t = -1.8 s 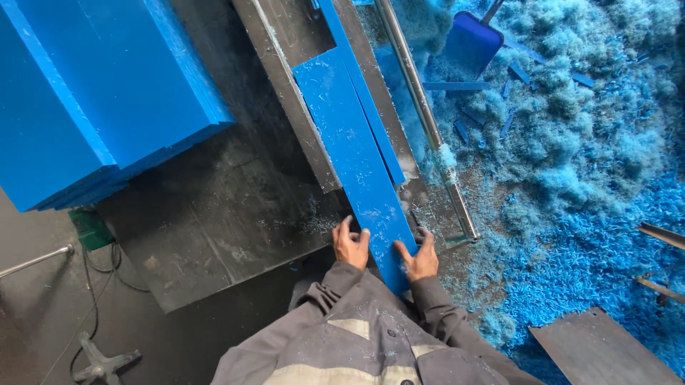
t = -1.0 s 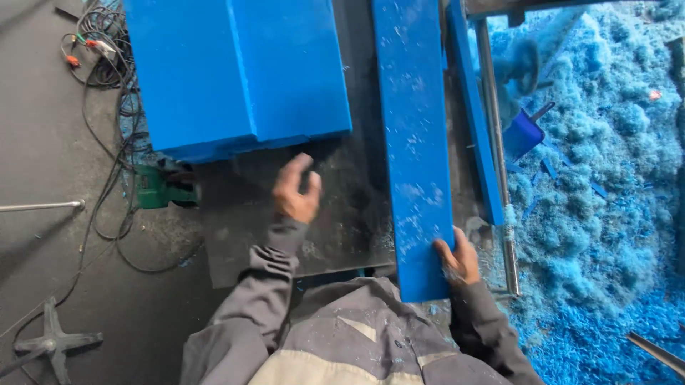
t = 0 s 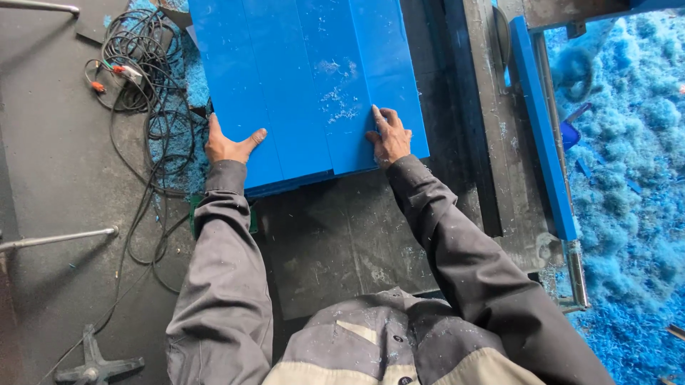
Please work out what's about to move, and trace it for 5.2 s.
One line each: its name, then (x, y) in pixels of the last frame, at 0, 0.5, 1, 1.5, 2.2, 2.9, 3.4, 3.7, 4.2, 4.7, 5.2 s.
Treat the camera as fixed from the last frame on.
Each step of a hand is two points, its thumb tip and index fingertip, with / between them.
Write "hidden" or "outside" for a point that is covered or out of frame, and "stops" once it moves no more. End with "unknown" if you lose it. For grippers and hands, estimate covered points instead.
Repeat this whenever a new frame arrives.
wide blue plastic plank: (332, 59) (346, 49) stops
thin blue plastic strip: (543, 128) (555, 120) (578, 173) (641, 160) hidden hidden hidden hidden hidden hidden hidden
left hand: (267, 127)/(214, 111) (280, 124)/(244, 105) (360, 139)/(334, 125) stops
right hand: (367, 133)/(373, 106) (559, 189)/(592, 182) (570, 260)/(573, 263) (629, 194)/(659, 185) (533, 236)/(546, 225) stops

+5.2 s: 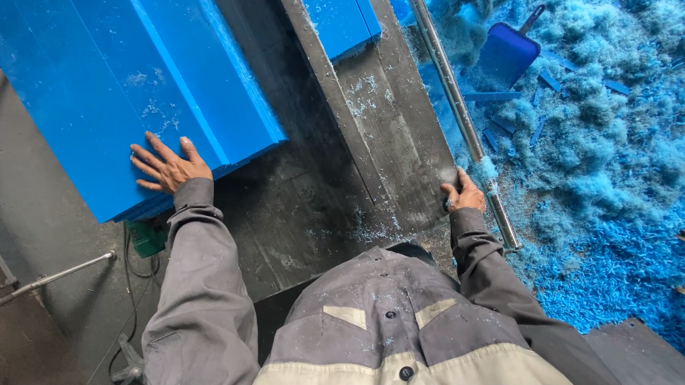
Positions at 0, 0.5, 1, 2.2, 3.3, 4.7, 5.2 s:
wide blue plastic plank: (337, 24) (337, 24) (337, 24) (336, 33) (351, 60) (366, 123) (173, 49)
right hand: (443, 182)/(457, 168) (443, 183)/(458, 169) (445, 187)/(460, 168) (352, 98)/(347, 75) (379, 155)/(373, 136) (428, 212)/(440, 198) (240, 95)/(255, 69)

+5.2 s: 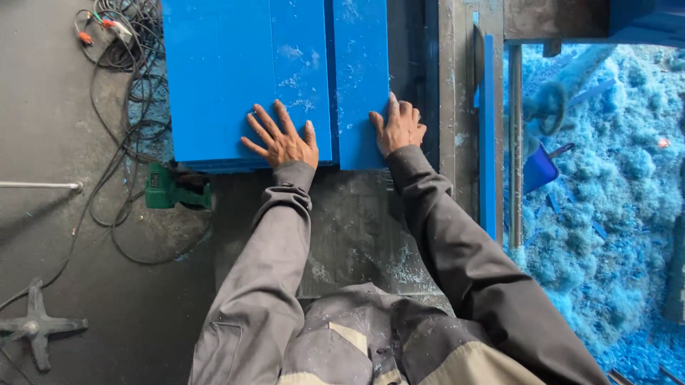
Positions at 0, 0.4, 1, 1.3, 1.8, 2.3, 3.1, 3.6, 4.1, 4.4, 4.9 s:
wide blue plastic plank: (361, 53) (358, 51) (374, 40) stops
thin blue plastic strip: (488, 137) (488, 137) (488, 137) (504, 151) (586, 171) hidden hidden hidden hidden hidden hidden
right hand: (371, 112)/(389, 96) (367, 113)/(380, 84) (482, 196)/(515, 188) (494, 230)/(501, 234) (573, 197)/(612, 193) (497, 222)/(501, 218) (501, 223)/(502, 221) stops

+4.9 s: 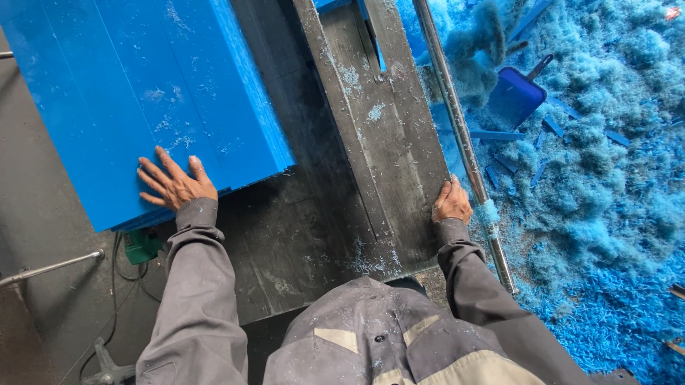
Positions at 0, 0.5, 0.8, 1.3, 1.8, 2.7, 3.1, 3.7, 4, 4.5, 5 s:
wide blue plastic plank: (332, 4) (332, 4) (332, 4) (332, 4) (332, 4) (332, 4) (332, 4) (327, 46) (340, 24) (397, 38) (402, 87)
right hand: (448, 185)/(453, 176) (448, 184)/(452, 177) (448, 184)/(453, 178) (447, 184)/(452, 179) (448, 183)/(452, 178) (448, 184)/(453, 178) (448, 184)/(454, 177) (363, 108)/(363, 86) (360, 124)/(362, 99) (371, 156)/(372, 132) (382, 187)/(385, 164)

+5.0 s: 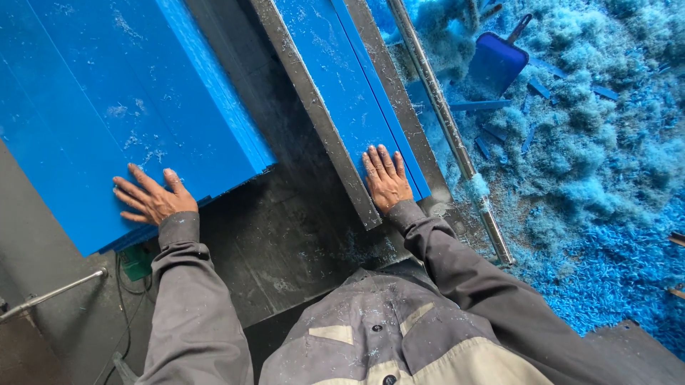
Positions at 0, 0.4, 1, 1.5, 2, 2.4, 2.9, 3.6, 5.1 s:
wide blue plastic plank: (337, 86) (357, 134) (395, 210) (368, 206) outside outside outside outside outside
thin blue plastic strip: (380, 91) (380, 91) (380, 91) (380, 91) (380, 91) (380, 91) (375, 79) (411, 168) hidden
left hand: (167, 171)/(132, 166) (167, 171)/(131, 166) (164, 171)/(128, 166) (165, 171)/(124, 167) (39, 154)/(41, 157) (55, 158)/(24, 156) (57, 154)/outside (53, 143)/outside (83, 197)/(29, 210)
right hand: (366, 176)/(366, 153) (387, 219)/(384, 197) (434, 274)/(447, 262) (427, 294)/(441, 268) (139, 220)/(170, 213) (153, 189)/(150, 177) (389, 165)/(417, 139) (412, 236)/(416, 235) (432, 194)/(448, 181)

